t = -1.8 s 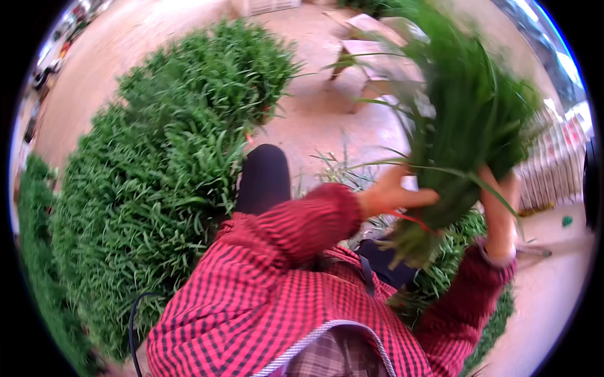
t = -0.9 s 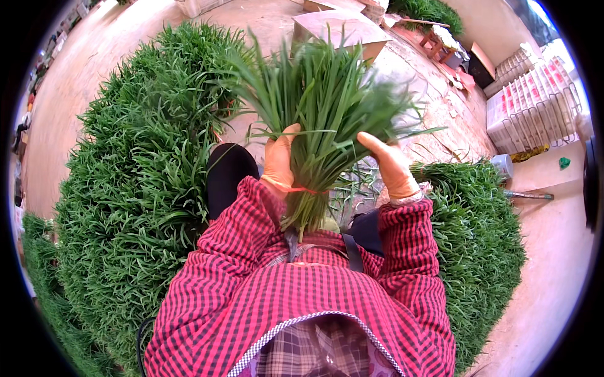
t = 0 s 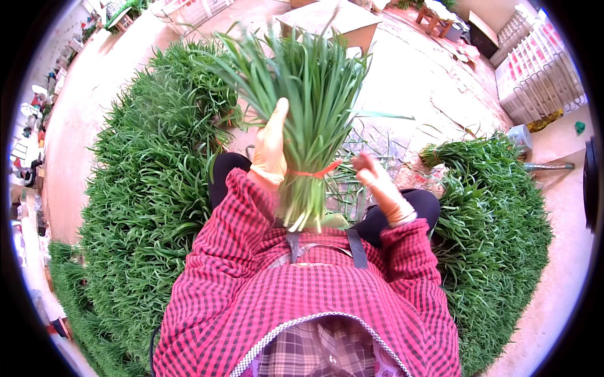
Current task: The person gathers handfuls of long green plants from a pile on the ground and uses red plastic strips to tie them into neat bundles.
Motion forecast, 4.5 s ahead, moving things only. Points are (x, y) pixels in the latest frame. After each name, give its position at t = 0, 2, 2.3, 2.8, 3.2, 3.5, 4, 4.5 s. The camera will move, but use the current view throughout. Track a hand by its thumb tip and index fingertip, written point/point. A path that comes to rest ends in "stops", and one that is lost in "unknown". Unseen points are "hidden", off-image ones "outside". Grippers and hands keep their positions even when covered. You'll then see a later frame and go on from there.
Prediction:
bundle of green chives tied with a red strip: (308, 127) (345, 139) (310, 150) (275, 149) (271, 148) (272, 154) (275, 155) (272, 148)
left hand: (288, 104)/(298, 105) (296, 140)/(307, 156) (288, 137)/(321, 140) (247, 138)/(279, 130) (248, 140)/(268, 132) (251, 144)/(269, 135) (255, 142)/(276, 135) (250, 138)/(271, 129)
right hand: (360, 173)/(363, 153) (352, 162)/(347, 161) (329, 175)/(325, 158) (318, 203)/(327, 193) (322, 190)/(325, 188) (322, 205)/(327, 209) (313, 177)/(313, 155) (322, 204)/(324, 201)

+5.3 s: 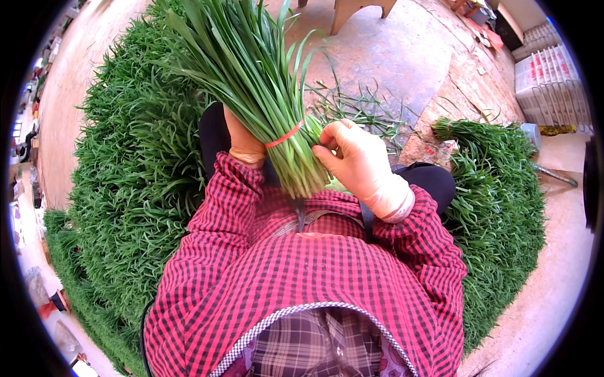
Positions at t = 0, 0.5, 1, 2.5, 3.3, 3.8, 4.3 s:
bundle of green chives tied with a red strip: (262, 94) (259, 89) (231, 89) (259, 90) (231, 90) (228, 92) (247, 83)
left hand: (229, 88)/(253, 73) (222, 90)/(248, 72) (200, 91)/(226, 69) (228, 93)/(253, 75) (199, 87)/(222, 68) (189, 99)/(220, 69) (213, 68)/(236, 53)
right hand: (322, 150)/(327, 141) (324, 142)/(329, 139) (357, 175)/(361, 172) (320, 148)/(322, 142) (361, 152)/(363, 142) (309, 172)/(309, 175) (352, 134)/(359, 101)

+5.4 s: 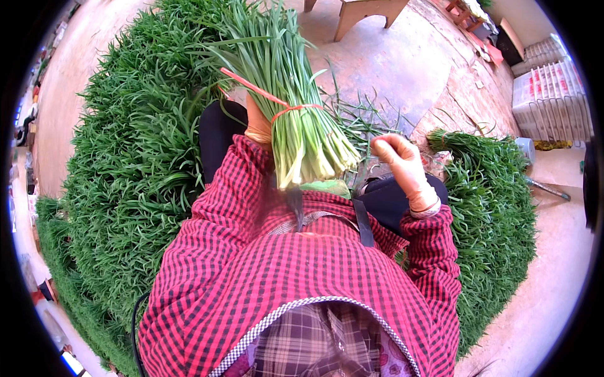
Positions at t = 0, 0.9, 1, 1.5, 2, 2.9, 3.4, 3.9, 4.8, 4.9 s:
bundle of green chives tied with a red strip: (283, 90) (308, 78) (329, 62) (347, 78) (345, 79) (280, 33) (204, 79) (209, 82) stops
left hand: (250, 83)/(279, 73) (291, 68)/(303, 65) (320, 73)/(317, 63) (330, 89)/(328, 77) (311, 74)/(317, 69) (281, 58)/(278, 47) (212, 112)/(208, 110) (195, 107)/(179, 103) (199, 85)/(194, 85) (195, 81)/(193, 83)
right hand: (373, 148)/(371, 141) (346, 125)/(366, 87) (337, 83)/(349, 59) (357, 88)/(363, 72) (378, 83)/(389, 69) (314, 45)/(318, 35) (230, 78)/(230, 76) (342, 84)/(343, 69) (406, 134)/(406, 122) (402, 138)/(402, 127)

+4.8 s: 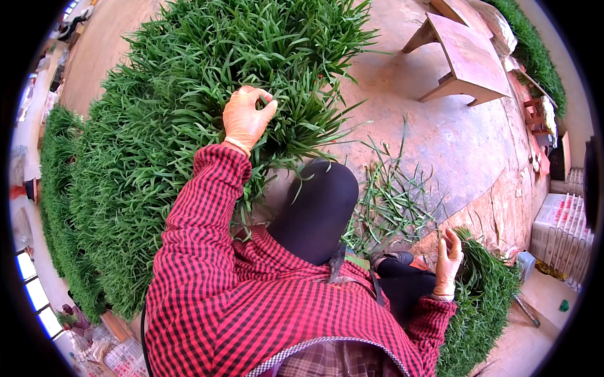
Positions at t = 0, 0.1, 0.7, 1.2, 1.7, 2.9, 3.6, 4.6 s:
left hand: (274, 104)/(267, 99) (271, 98)/(268, 97) (262, 77)/(262, 79) (269, 90)/(269, 87) (271, 82)/(270, 81) (310, 90)/(311, 87) (368, 144)/(377, 138) (304, 35)/(302, 34)
right hand: (442, 241)/(448, 231) (437, 242)/(442, 232) (417, 251)/(419, 245) (407, 254)/(409, 248) (406, 254)/(408, 248) (406, 253)/(407, 247) (433, 255)/(434, 247) (427, 295)/(425, 289)

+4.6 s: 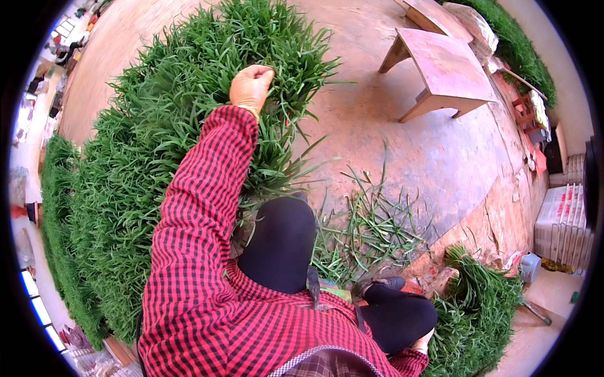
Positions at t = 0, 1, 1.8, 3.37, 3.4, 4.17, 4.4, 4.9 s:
bundle of green chives tied with a red strip: hidden (439, 311) (469, 282) (348, 218) (352, 225) (311, 211) (335, 219) (363, 239)
left hand: (272, 72)/(271, 71) (355, 243)/(366, 231) (442, 274)/(456, 255) (317, 197)/(355, 192) (321, 201)/(358, 197) (258, 194)/(310, 176) (280, 206)/(330, 192) (319, 214)/(362, 213)
right hand: (421, 319)/(419, 313) (426, 306)/(429, 308) (513, 292)/(521, 258) (378, 328)/(387, 320) (377, 323)/(385, 316) (408, 334)/(412, 330) (403, 322)/(415, 311) (370, 312)/(375, 308)

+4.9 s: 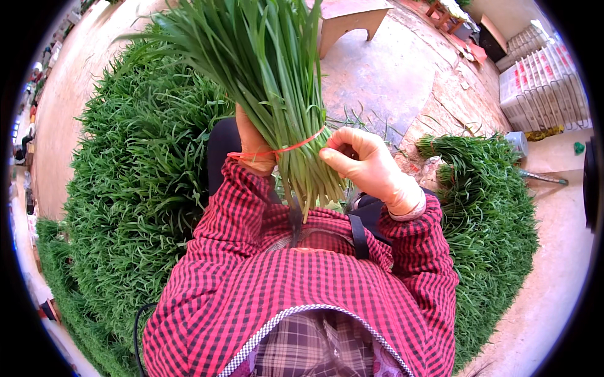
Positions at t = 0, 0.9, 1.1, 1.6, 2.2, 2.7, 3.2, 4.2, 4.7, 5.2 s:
bundle of green chives tied with a red strip: (281, 99) (269, 96) (319, 90) (343, 117) (291, 107) (303, 111) (342, 108) (342, 102) (356, 110) (313, 106)
left hand: (237, 91)/(267, 77) (239, 87)/(256, 74) (287, 72)/(306, 69) (314, 107)/(350, 122) (256, 93)/(283, 87) (272, 89)/(298, 83) (316, 90)/(321, 84) (332, 67)/(339, 71) (353, 98)/(352, 89) (284, 65)/(299, 69)
right hand: (324, 155)/(330, 154) (347, 157)/(364, 118) (317, 140)/(333, 104) (375, 135)/(340, 137) (392, 164)/(387, 158) (349, 155)/(364, 121) (382, 93)/(389, 81) (356, 144)/(350, 125) (376, 96)/(386, 88) (357, 161)/(353, 149)

